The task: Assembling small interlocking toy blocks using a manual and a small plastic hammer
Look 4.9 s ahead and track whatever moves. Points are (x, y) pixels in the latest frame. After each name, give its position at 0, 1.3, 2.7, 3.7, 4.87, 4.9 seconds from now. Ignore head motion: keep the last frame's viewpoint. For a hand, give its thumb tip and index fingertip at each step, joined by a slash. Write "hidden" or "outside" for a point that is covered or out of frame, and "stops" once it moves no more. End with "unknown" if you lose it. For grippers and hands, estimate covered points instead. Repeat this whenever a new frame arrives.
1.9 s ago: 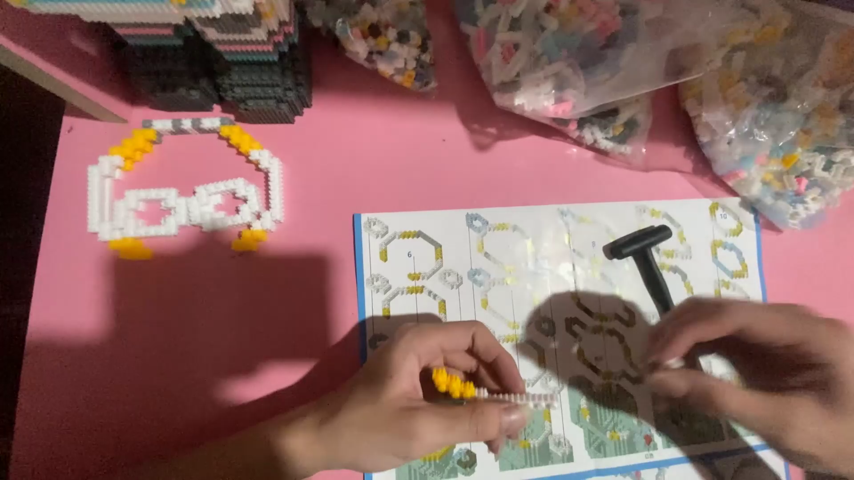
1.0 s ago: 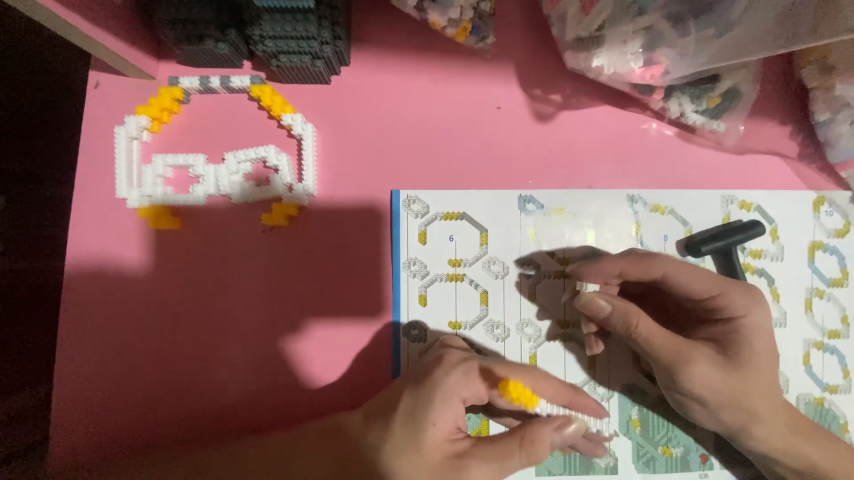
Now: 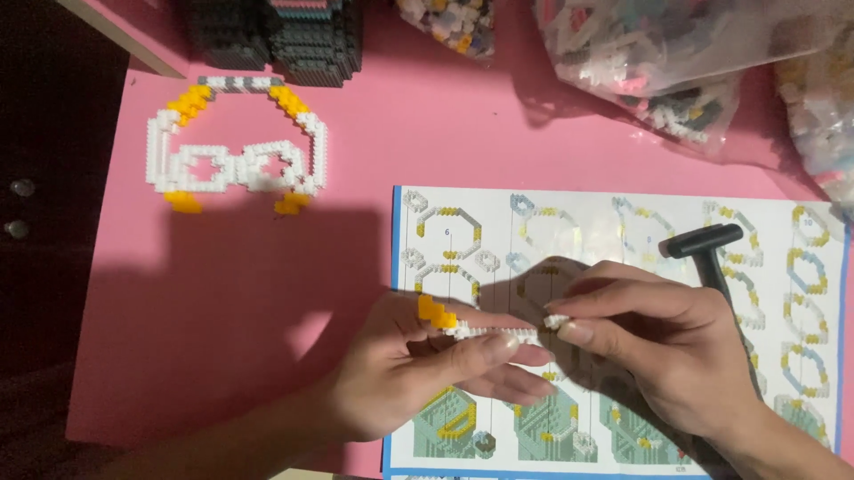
white and yellow block strip: (470, 329) (488, 300) stops
left hand: (501, 348)/(537, 328) (527, 324)/(556, 324) (527, 313)/(556, 336) (528, 317)/(555, 334) stops
right hand: (566, 332)/(556, 315) (573, 307)/(563, 324) (570, 314)/(563, 326) (571, 312)/(557, 324) (562, 318)/(554, 323) (562, 318)/(555, 323)

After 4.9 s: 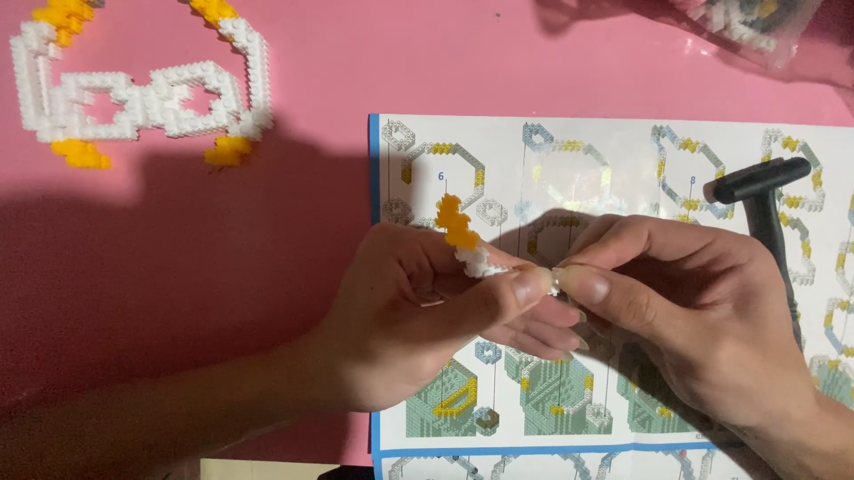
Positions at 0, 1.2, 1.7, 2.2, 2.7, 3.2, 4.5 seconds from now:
white and yellow block strip: (479, 264) (479, 277) (483, 282) (485, 288) (496, 303) (493, 308) (512, 256)
small white block: (555, 277) (548, 286) (552, 290) (556, 294) (552, 303) (546, 295) (572, 309)
left hand: (532, 287)/(567, 295) (535, 303)/(571, 305) (546, 310)/(580, 310) (543, 318)/(576, 313) (536, 325)/(563, 312) (536, 326)/(565, 305) (542, 317)/(530, 351)
right hand: (579, 279)/(569, 285) (575, 290)/(562, 295) (577, 297)/(562, 300) (577, 302)/(560, 303) (568, 306)/(556, 320) (560, 302)/(559, 304) (587, 317)/(563, 308)

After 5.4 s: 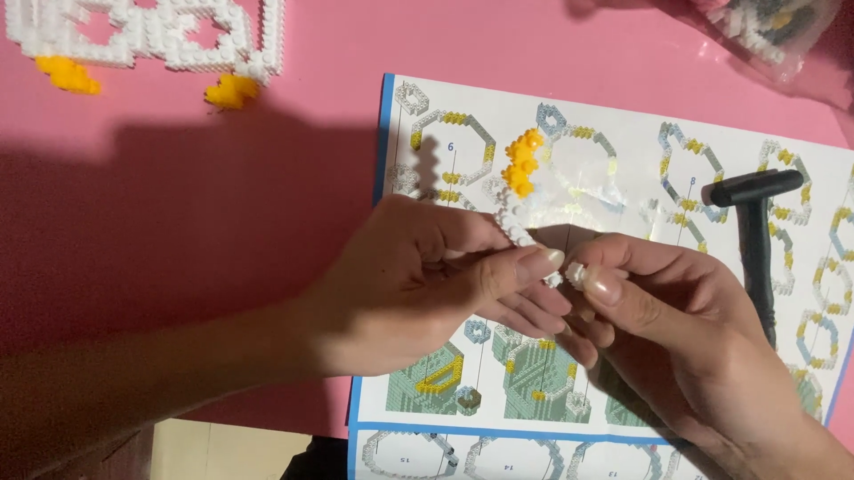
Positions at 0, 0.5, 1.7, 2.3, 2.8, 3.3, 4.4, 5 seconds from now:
white and yellow block strip: (510, 220) (508, 219) (504, 230) (504, 239) (566, 251) (558, 280) (552, 281) (545, 278)
small white block: (575, 273) (568, 272) (555, 278) (552, 283) hidden hidden hidden hidden
small black plastic hammer: (758, 256) (758, 256) (758, 256) (758, 256) (758, 256) (786, 275) (716, 393) (657, 338)
left hand: (542, 269)/(555, 303) (539, 268)/(551, 300) (536, 285)/(540, 323) (534, 293)/(526, 333) (556, 317)/(527, 197) (529, 339)/(568, 249) (520, 335)/(561, 238) (517, 327)/(554, 242)
right hand: (585, 279)/(573, 308) (579, 276)/(571, 311) (563, 287)/(552, 312) (562, 294)/(549, 315) (629, 272)/(629, 291) (778, 372)/(813, 328) outside/(720, 453) (675, 430)/(684, 420)

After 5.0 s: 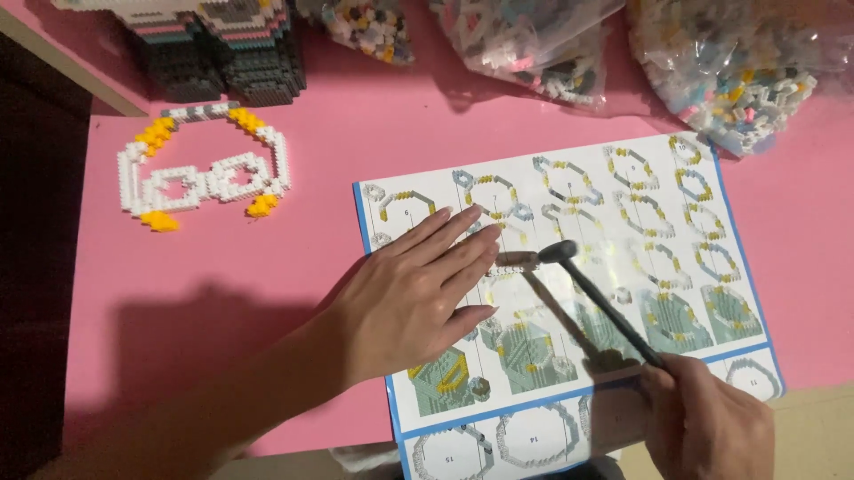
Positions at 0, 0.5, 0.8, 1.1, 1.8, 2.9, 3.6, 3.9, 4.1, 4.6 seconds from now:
white and yellow block strip: (500, 271) (502, 269) (509, 269) (507, 270) (499, 264) (492, 249) (525, 312) (542, 345) (531, 320) (547, 317)
small black plastic hammer: (603, 304) (601, 313) (627, 312) (651, 306) (619, 286) (587, 264) (636, 218) (592, 224) stops
left hand: (494, 310)/(498, 247) (495, 310)/(499, 246) (494, 313)/(500, 241) (494, 315)/(500, 241) (495, 323)/(494, 202) (494, 313)/(453, 156) (518, 350)/(516, 358) (540, 360)/(525, 341) (533, 346)/(523, 309) (538, 362)/(524, 256)
right hand: (651, 375)/(659, 369) (640, 387)/(651, 381) (652, 386)/(652, 383) (695, 379)/(679, 386) (668, 368)/(661, 375) (649, 339)/(635, 338) (694, 264)/(699, 250) (644, 261)/(665, 223) (625, 291)/(638, 245) (569, 289)/(558, 275)

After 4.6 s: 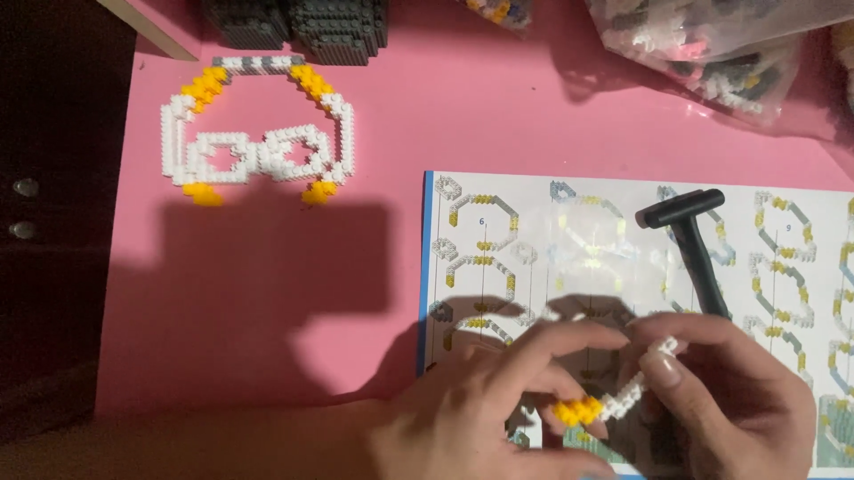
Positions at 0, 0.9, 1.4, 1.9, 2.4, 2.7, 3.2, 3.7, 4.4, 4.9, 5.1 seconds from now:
white and yellow block strip: (618, 401) (604, 406) (603, 407) (582, 396) (567, 385) (563, 391) (517, 342) (528, 329) stops
left hand: outside/(615, 335) (588, 436)/(608, 303) (573, 428)/(605, 295) (588, 413)/(614, 334) (593, 407)/(603, 336) (606, 426)/(606, 371) (587, 357)/(575, 357) (591, 332)/(551, 346) (589, 343)/(572, 328) (592, 348)/(584, 325) (589, 348)/(579, 328)
right hand: (650, 359)/(639, 335) (617, 367)/(639, 321) (631, 351)/(623, 326) (621, 377)/(624, 357) (630, 378)/(631, 370) (628, 424)/(639, 397) outside outside outside outside outside

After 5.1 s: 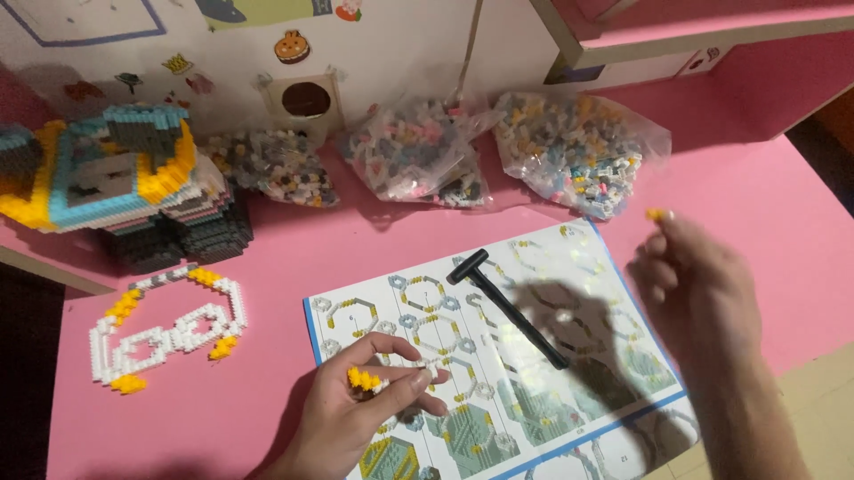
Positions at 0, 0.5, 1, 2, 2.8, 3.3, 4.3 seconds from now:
white and yellow block strip: (383, 380) (387, 383) (385, 386) (408, 412) (406, 410) (408, 406) (395, 395)
small yellow block: hidden hidden hidden hidden (596, 183) (563, 275) (498, 275)
left hand: (425, 375)/(419, 366) (427, 377)/(422, 369) (427, 379)/(423, 369) (440, 409)/(438, 393) (421, 419)/(444, 390) (443, 406)/(440, 394) (421, 391)/(431, 377)
right hand: (666, 219)/(651, 220) (628, 175)/(620, 205) (581, 190)/(582, 191) (595, 199)/(601, 191) (603, 194)/(603, 186) (602, 295)/(587, 242) (497, 280)/(503, 275)

